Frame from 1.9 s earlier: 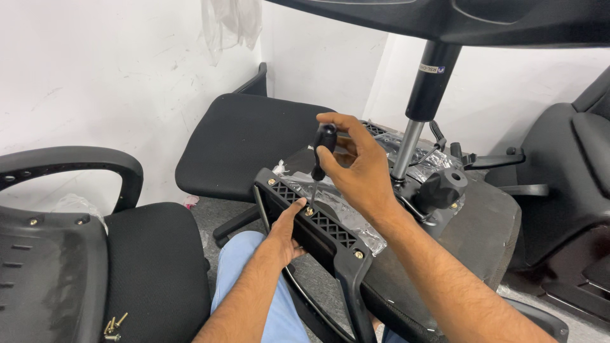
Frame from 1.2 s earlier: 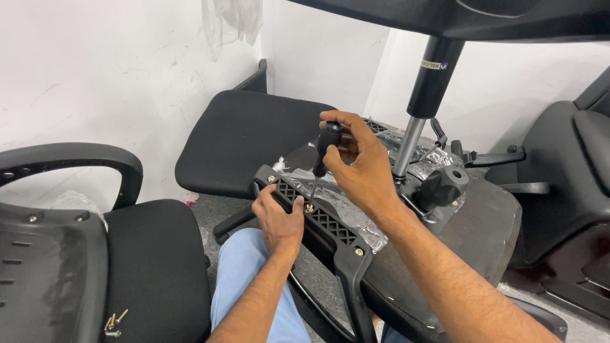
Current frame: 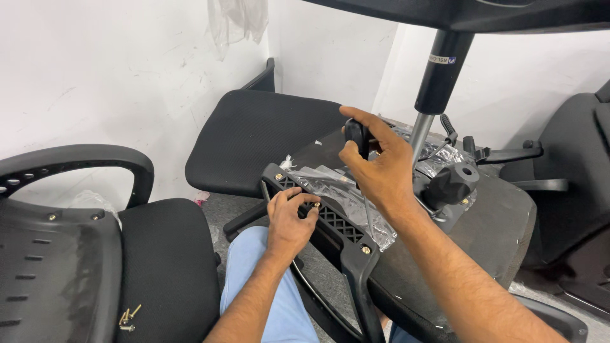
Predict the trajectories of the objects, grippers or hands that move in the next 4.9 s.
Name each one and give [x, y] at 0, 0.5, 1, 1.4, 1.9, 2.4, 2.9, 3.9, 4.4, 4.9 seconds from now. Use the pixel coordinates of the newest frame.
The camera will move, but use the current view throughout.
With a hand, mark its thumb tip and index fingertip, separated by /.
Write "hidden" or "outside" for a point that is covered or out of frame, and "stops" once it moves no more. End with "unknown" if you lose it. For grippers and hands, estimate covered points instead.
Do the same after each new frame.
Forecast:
black-handled screwdriver: [358, 148] [337, 191] [325, 194] [324, 193] [324, 194] [334, 190] [325, 189] [324, 191] stops
long brass screw: [316, 204] [317, 203] hidden hidden hidden [315, 199] [291, 205] [141, 262] [143, 265] [147, 268]
left hand: [318, 213]/[318, 201] [323, 213]/[314, 207] [326, 221]/[313, 202] [327, 221]/[310, 201] [328, 221]/[311, 201] [319, 206]/[311, 199] [288, 205]/[287, 202] [141, 263]/[137, 267] [150, 264]/[141, 270] [275, 198]/[270, 207]
right hand: [349, 143]/[344, 109] [320, 199]/[332, 194] [315, 204]/[329, 200] [311, 203]/[327, 198] [321, 206]/[319, 198] [324, 200]/[324, 194] [313, 202]/[316, 195] [310, 202]/[312, 196] [305, 214]/[320, 190] [315, 240]/[329, 202]

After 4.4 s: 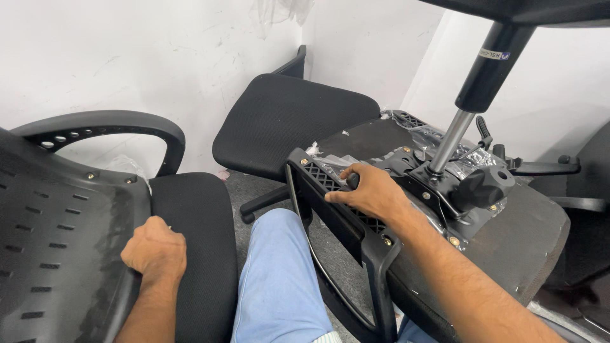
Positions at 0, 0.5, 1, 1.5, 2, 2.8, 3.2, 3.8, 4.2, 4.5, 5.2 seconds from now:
black-handled screwdriver: [353, 180] [352, 184] [351, 189] [350, 193] [350, 198] [382, 206] [378, 203] [363, 199] [359, 153] [344, 127] [316, 122]
left hand: [173, 230]/[164, 235] [299, 181]/[292, 190] [329, 173]/[327, 176] [324, 174]/[320, 176] [318, 178]/[320, 182] [339, 191]/[331, 204] [346, 198]/[337, 209] [318, 178]/[314, 189] [323, 185]/[289, 179] [322, 186]/[280, 161] [324, 186]/[273, 170]
right hand: [329, 200]/[347, 179] [336, 227]/[354, 192] [337, 226]/[357, 189] [337, 224]/[354, 186] [339, 227]/[348, 195] [365, 232]/[367, 212] [364, 234]/[370, 213] [358, 228]/[349, 199] [345, 166]/[342, 139] [332, 122]/[341, 85] [301, 116]/[324, 89]

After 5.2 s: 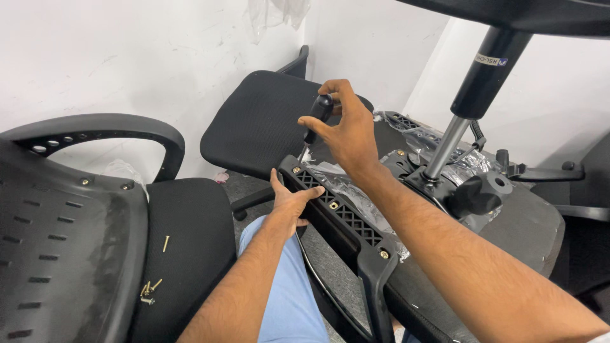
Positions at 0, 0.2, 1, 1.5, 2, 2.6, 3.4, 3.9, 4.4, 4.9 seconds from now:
black-handled screwdriver: [314, 128] [312, 129] [317, 134] [303, 131] [299, 130] stops
left hand: [322, 191]/[270, 174] [322, 191]/[272, 172] [321, 189]/[278, 197] [321, 187]/[310, 199] stops
right hand: [299, 121]/[322, 94] [297, 122]/[320, 94] [296, 124]/[311, 107] [287, 120]/[312, 91] [290, 117]/[299, 95] [290, 108]/[300, 87] [286, 101]/[301, 82] [295, 108]/[296, 79] [291, 110]/[296, 85] [292, 115]/[296, 89]

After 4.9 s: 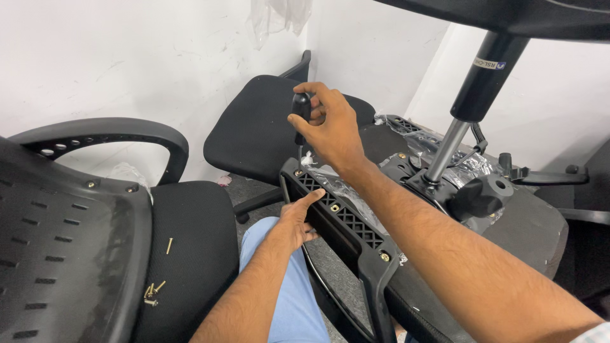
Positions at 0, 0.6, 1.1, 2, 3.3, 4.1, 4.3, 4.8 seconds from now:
left hand: [321, 192]/[316, 202] [321, 192]/[316, 204] [321, 192]/[316, 204] [322, 192]/[315, 204] [322, 192]/[316, 203] [322, 191]/[315, 202] [321, 192]/[317, 202] [307, 177]/[306, 194]
right hand: [294, 121]/[297, 95] [294, 119]/[296, 88] [297, 119]/[298, 89] [293, 113]/[294, 91] [304, 113]/[303, 83] [286, 113]/[295, 91] [297, 110]/[293, 86] [296, 115]/[306, 88]

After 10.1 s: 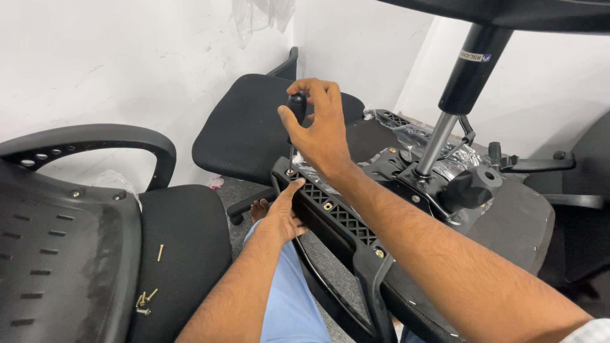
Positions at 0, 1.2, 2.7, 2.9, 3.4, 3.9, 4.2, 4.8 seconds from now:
left hand: [302, 179]/[307, 198] [302, 180]/[306, 197] [281, 162]/[296, 184] [280, 163]/[292, 186] stops
right hand: [283, 112]/[291, 92] [286, 112]/[293, 83] [287, 99]/[293, 78] [290, 99]/[304, 78] [287, 103]/[288, 79] [288, 105]/[286, 74] [296, 105]/[301, 71] [292, 109]/[295, 78]

